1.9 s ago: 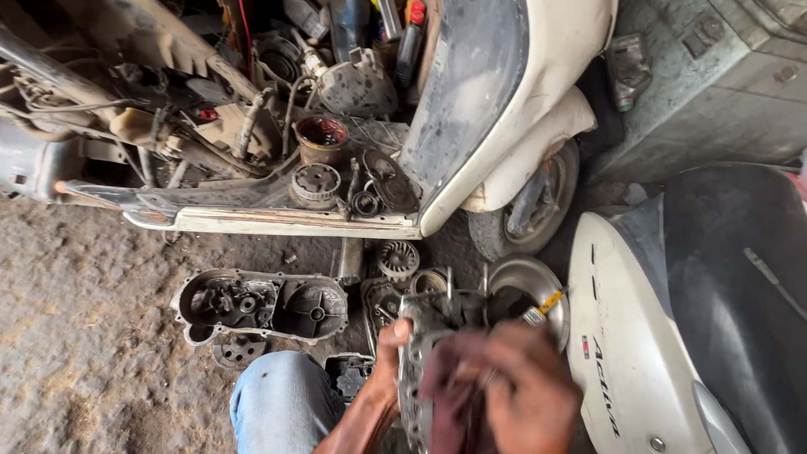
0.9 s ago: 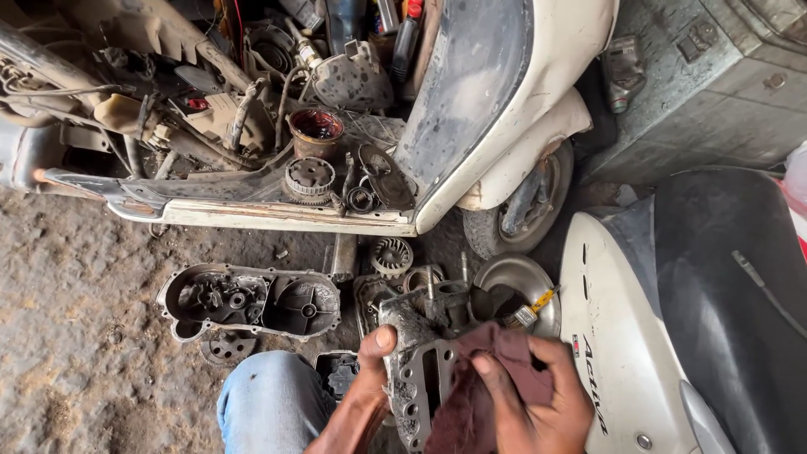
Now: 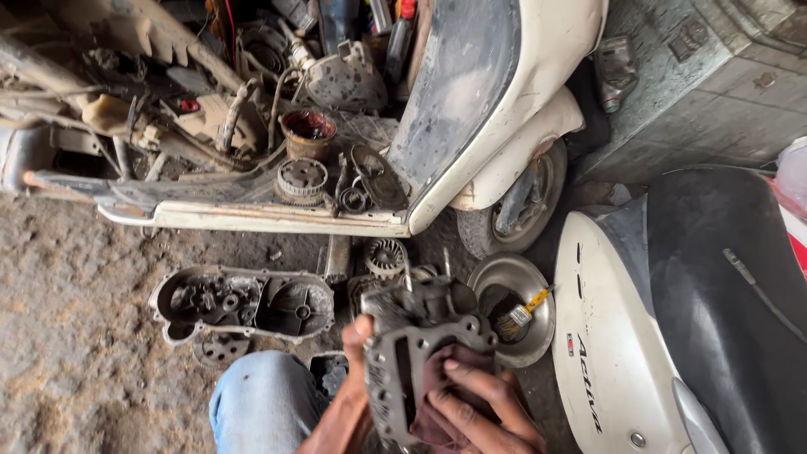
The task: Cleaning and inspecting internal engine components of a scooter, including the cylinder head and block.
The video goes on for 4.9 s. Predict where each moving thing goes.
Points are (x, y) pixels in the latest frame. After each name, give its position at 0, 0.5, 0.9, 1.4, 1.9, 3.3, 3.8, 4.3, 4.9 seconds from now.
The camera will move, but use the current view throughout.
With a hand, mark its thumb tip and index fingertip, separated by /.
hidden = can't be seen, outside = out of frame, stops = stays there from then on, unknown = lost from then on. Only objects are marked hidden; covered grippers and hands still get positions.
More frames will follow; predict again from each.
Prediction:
metal cylinder head: (426, 362) (423, 364) (428, 367) (427, 364) (429, 360) (442, 355) (432, 334) (448, 352) (446, 361)
maroon cleaning rag: (449, 393) (478, 380) (480, 335) (458, 351) (451, 360) (438, 353) (480, 377) (519, 399) (471, 370)
left hand: (366, 325)/(418, 318) (362, 320)/(419, 313) (372, 317)/(429, 319) (371, 322)/(430, 328) (369, 320)/(449, 313) (384, 320)/(470, 325) (368, 300)/(422, 308) (386, 306)/(442, 311) (395, 312)/(443, 318)
right hand: (445, 417)/(444, 392) (482, 418)/(473, 404) (495, 385)/(471, 348) (485, 378)/(474, 328) (427, 392)/(439, 349) (377, 431)/(414, 343) unknown

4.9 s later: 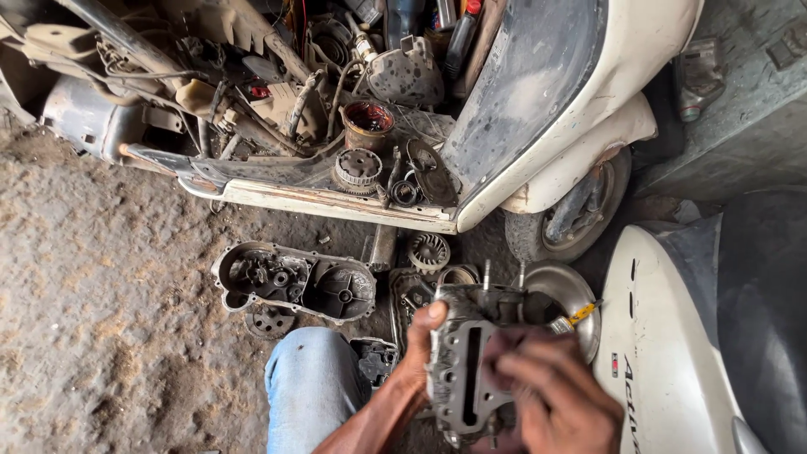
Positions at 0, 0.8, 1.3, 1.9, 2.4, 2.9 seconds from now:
metal cylinder head: (482, 362) (460, 354) (462, 352) (456, 370) (476, 371) (486, 376)
maroon cleaning rag: (514, 372) (518, 370) (552, 407) hidden hidden hidden
left hand: (436, 306)/(481, 319) (407, 300)/(446, 322) (407, 297)/(445, 308) (408, 303)/(455, 307) (424, 320)/(463, 322) (449, 326)/(472, 337)
right hand: (517, 374)/(516, 353) (511, 414)/(503, 383) (568, 428)/(580, 408) (506, 388)/(508, 356) (556, 398)/(566, 343) (539, 415)/(561, 353)

